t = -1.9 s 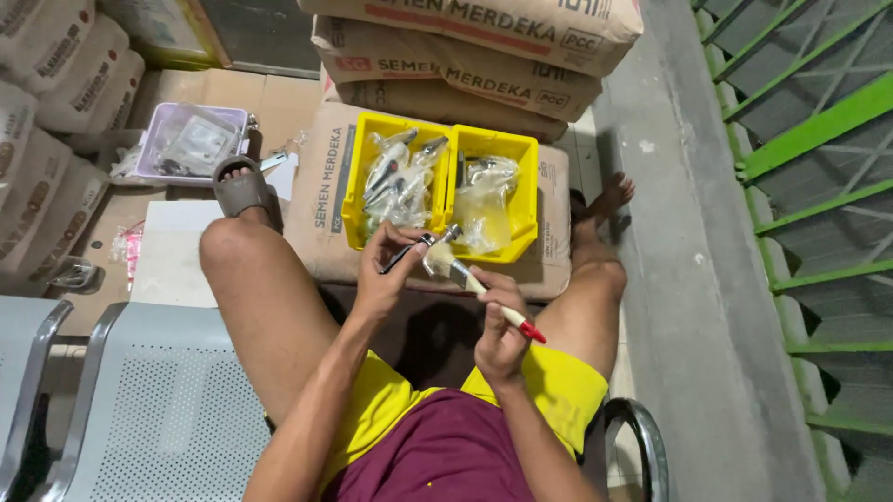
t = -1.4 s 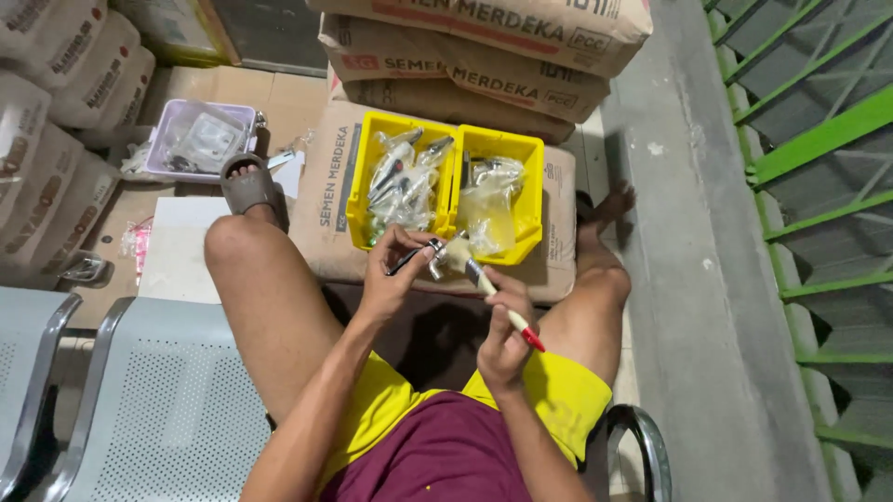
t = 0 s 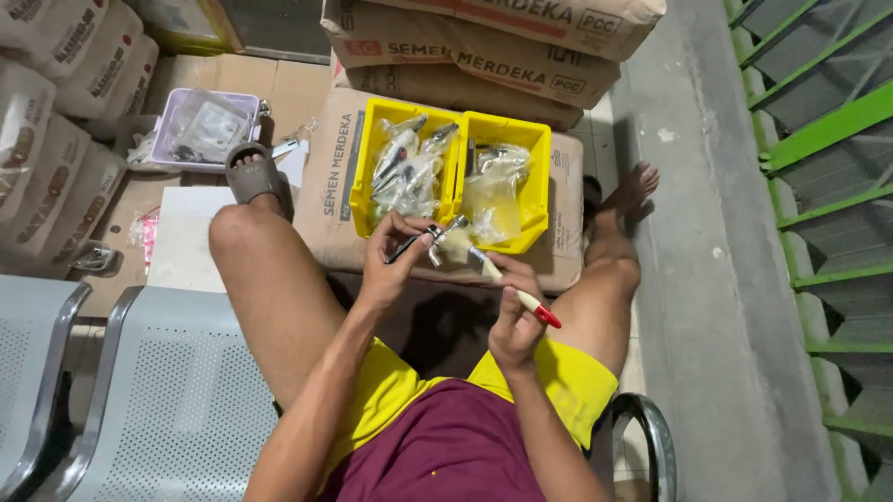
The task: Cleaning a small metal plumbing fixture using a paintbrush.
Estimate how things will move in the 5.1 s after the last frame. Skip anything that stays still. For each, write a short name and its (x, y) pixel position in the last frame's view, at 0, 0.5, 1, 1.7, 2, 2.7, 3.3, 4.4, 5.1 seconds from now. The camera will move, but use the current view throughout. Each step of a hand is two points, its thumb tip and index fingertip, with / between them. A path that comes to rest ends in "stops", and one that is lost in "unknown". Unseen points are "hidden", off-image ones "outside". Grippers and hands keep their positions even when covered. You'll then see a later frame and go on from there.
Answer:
paintbrush with red-tipped handle: (500, 276) (502, 280) (493, 288) (476, 292) (489, 282) (500, 280) (500, 281) (485, 290) (500, 281)
left hand: (431, 236)/(416, 237) (432, 234)/(418, 236) (432, 238)/(417, 239) (430, 234)/(417, 233) (432, 236)/(419, 235) (435, 237)/(422, 236) (430, 242)/(415, 241) (427, 237)/(414, 229) (448, 252)/(437, 231)
right hand: (514, 288)/(495, 289) (519, 288)/(499, 291) (510, 298)/(490, 300) (487, 310)/(468, 306) (503, 297)/(479, 295) (514, 291)/(494, 286) (516, 293)/(496, 288) (498, 307)/(475, 302) (514, 297)/(493, 293)

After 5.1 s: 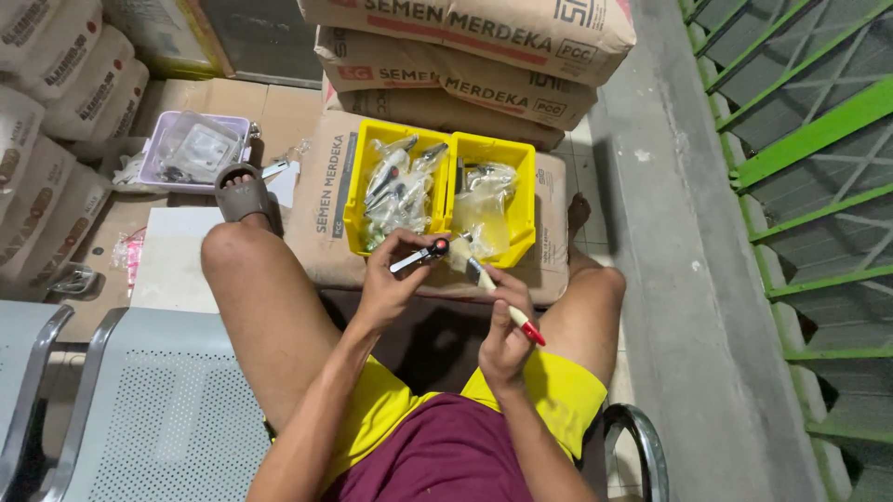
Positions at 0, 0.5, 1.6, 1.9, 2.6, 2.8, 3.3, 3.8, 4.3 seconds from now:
chrome faucet with black lever: (430, 252) (435, 245) (444, 244) (449, 250) (450, 268) (449, 264) (455, 251) (447, 247) (444, 251)
paintbrush with red-tipped handle: (493, 289) (473, 301) (487, 300) (500, 299) (510, 285) (512, 284) (511, 288) (496, 290) (492, 290)
left hand: (442, 263)/(431, 243) (432, 255)/(429, 238) (438, 262)/(431, 235) (446, 272)/(447, 243) (444, 277)/(449, 252) (443, 274)/(445, 255) (445, 266)/(439, 257) (446, 267)/(432, 264) (443, 270)/(436, 252)
right hand: (507, 303)/(486, 301) (485, 308)/(468, 308) (500, 308)/(483, 304) (513, 309)/(496, 302) (528, 290)/(509, 287) (529, 290)/(513, 286) (521, 296)/(504, 296) (503, 304)/(491, 306) (497, 302)/(484, 300)

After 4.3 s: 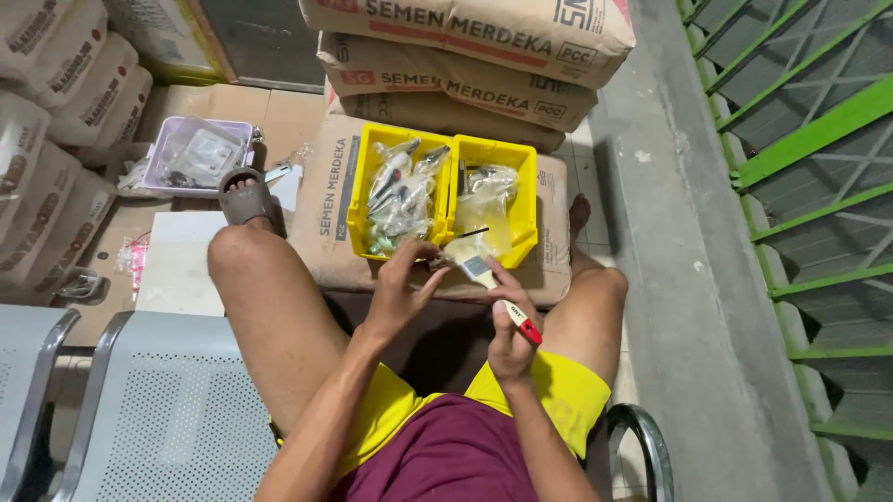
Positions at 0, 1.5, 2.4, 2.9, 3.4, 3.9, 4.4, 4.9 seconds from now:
chrome faucet with black lever: (446, 251) (456, 252) (422, 259) (434, 256) (435, 264) stops
paintbrush with red-tipped handle: (495, 289) (491, 299) (460, 307) (479, 306) (491, 298) (486, 303) (473, 315) (495, 297)
left hand: (446, 270)/(438, 252) (439, 271)/(434, 263) (411, 284)/(398, 270) (436, 284)/(418, 280) (428, 283)/(413, 272) stops
right hand: (500, 301)/(487, 299) (501, 314)/(489, 296) (468, 313)/(459, 304) (489, 313)/(479, 305) (501, 305)/(490, 299) (495, 309)/(484, 303) (481, 323)/(471, 308) (512, 306)/(493, 285)

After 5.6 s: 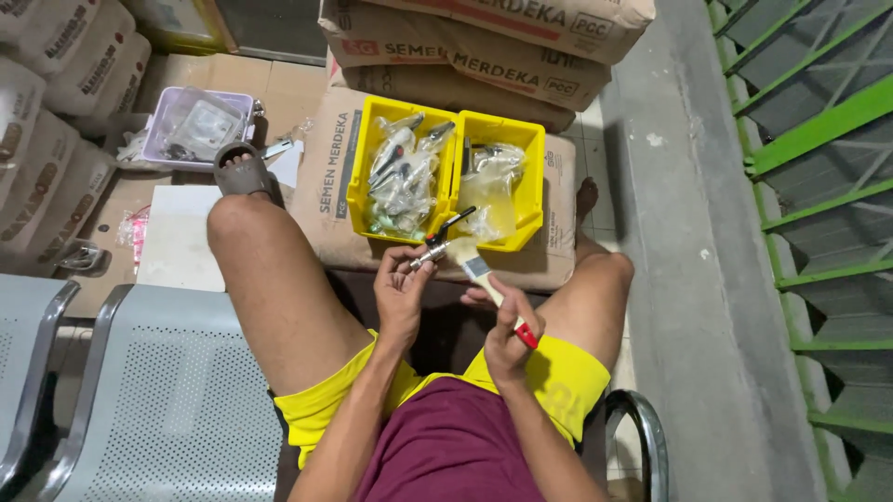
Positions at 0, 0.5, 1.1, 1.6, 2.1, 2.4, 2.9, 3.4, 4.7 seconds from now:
paintbrush with red-tipped handle: (491, 290) (488, 286) (482, 294) (476, 288) (494, 285) (488, 288) (465, 305) (495, 289) (496, 290)
right hand: (515, 299)/(489, 280) (514, 300)/(487, 275) (500, 297)/(477, 285) (476, 300)/(478, 279) (490, 289)/(485, 288) (485, 295)/(477, 294) (464, 311)/(457, 317) (495, 298)/(486, 302) (495, 298)/(483, 305)

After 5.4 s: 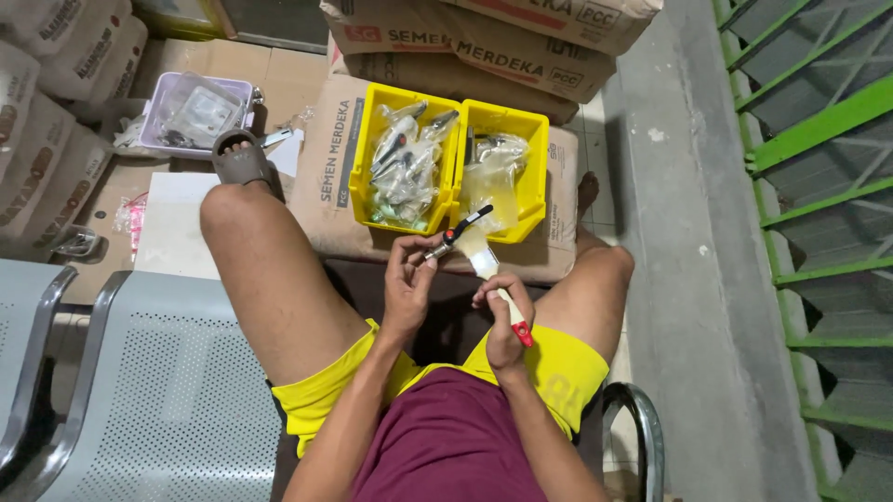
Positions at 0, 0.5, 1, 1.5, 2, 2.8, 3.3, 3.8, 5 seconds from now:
chrome faucet with black lever: (451, 237) (470, 238) (453, 237) (453, 238) (446, 236) (448, 237) (439, 236) (440, 240) (422, 233)
paintbrush with red-tipped handle: (495, 284) (479, 294) (490, 287) (483, 293) (486, 290) (485, 297) (483, 290) (489, 289) (454, 293)
left hand: (433, 257)/(427, 242) (441, 262)/(438, 244) (436, 257)/(430, 241) (441, 260)/(432, 243) (433, 257)/(425, 239) (434, 258)/(427, 241) (428, 255)/(418, 239) (429, 254)/(414, 241) (419, 250)/(404, 243)
right hand: (493, 291)/(483, 295) (478, 302)/(469, 309) (491, 294)/(480, 300) (480, 301)/(472, 306) (485, 298)/(476, 303) (478, 303)/(469, 310) (481, 298)/(470, 304) (481, 296)/(471, 302) (452, 307)/(429, 297)

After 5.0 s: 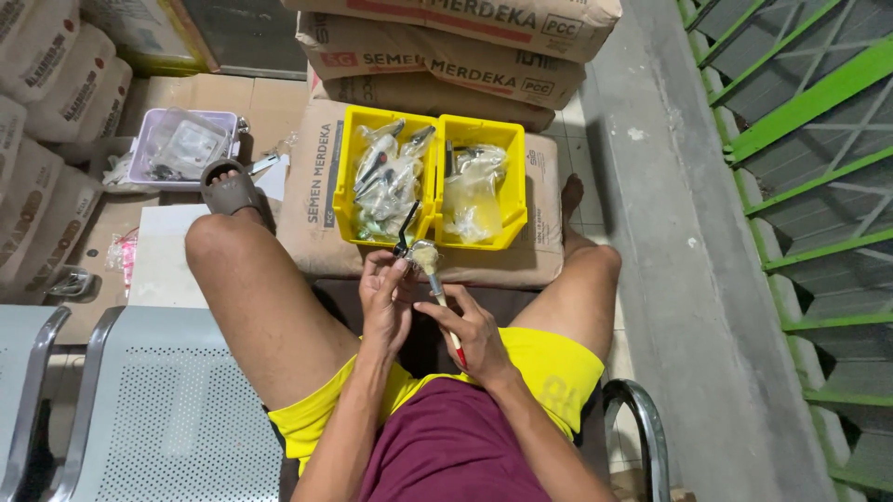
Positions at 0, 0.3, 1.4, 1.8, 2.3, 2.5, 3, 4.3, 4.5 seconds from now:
chrome faucet with black lever: (406, 245) (405, 245) (423, 270) (431, 269) (434, 270) (434, 267) (429, 260) (437, 268) (438, 268)
paintbrush with red-tipped handle: (440, 301) (442, 304) (485, 288) (486, 294) (477, 299) (497, 291) (516, 299) (481, 299) (485, 294)
left hand: (403, 263)/(389, 256) (399, 260)/(385, 259) (410, 267)/(415, 257) (417, 265)/(422, 250) (422, 266)/(427, 252) (425, 268)/(427, 253) (426, 271)/(417, 246) (436, 280)/(441, 261) (435, 279)/(442, 261)
right hand: (439, 315)/(415, 307) (438, 315)/(417, 310) (499, 287)/(477, 272) (488, 298)/(469, 289) (475, 304)/(460, 296) (498, 294)/(482, 286) (517, 301)/(503, 291) (481, 298)/(466, 296) (486, 296)/(470, 291)

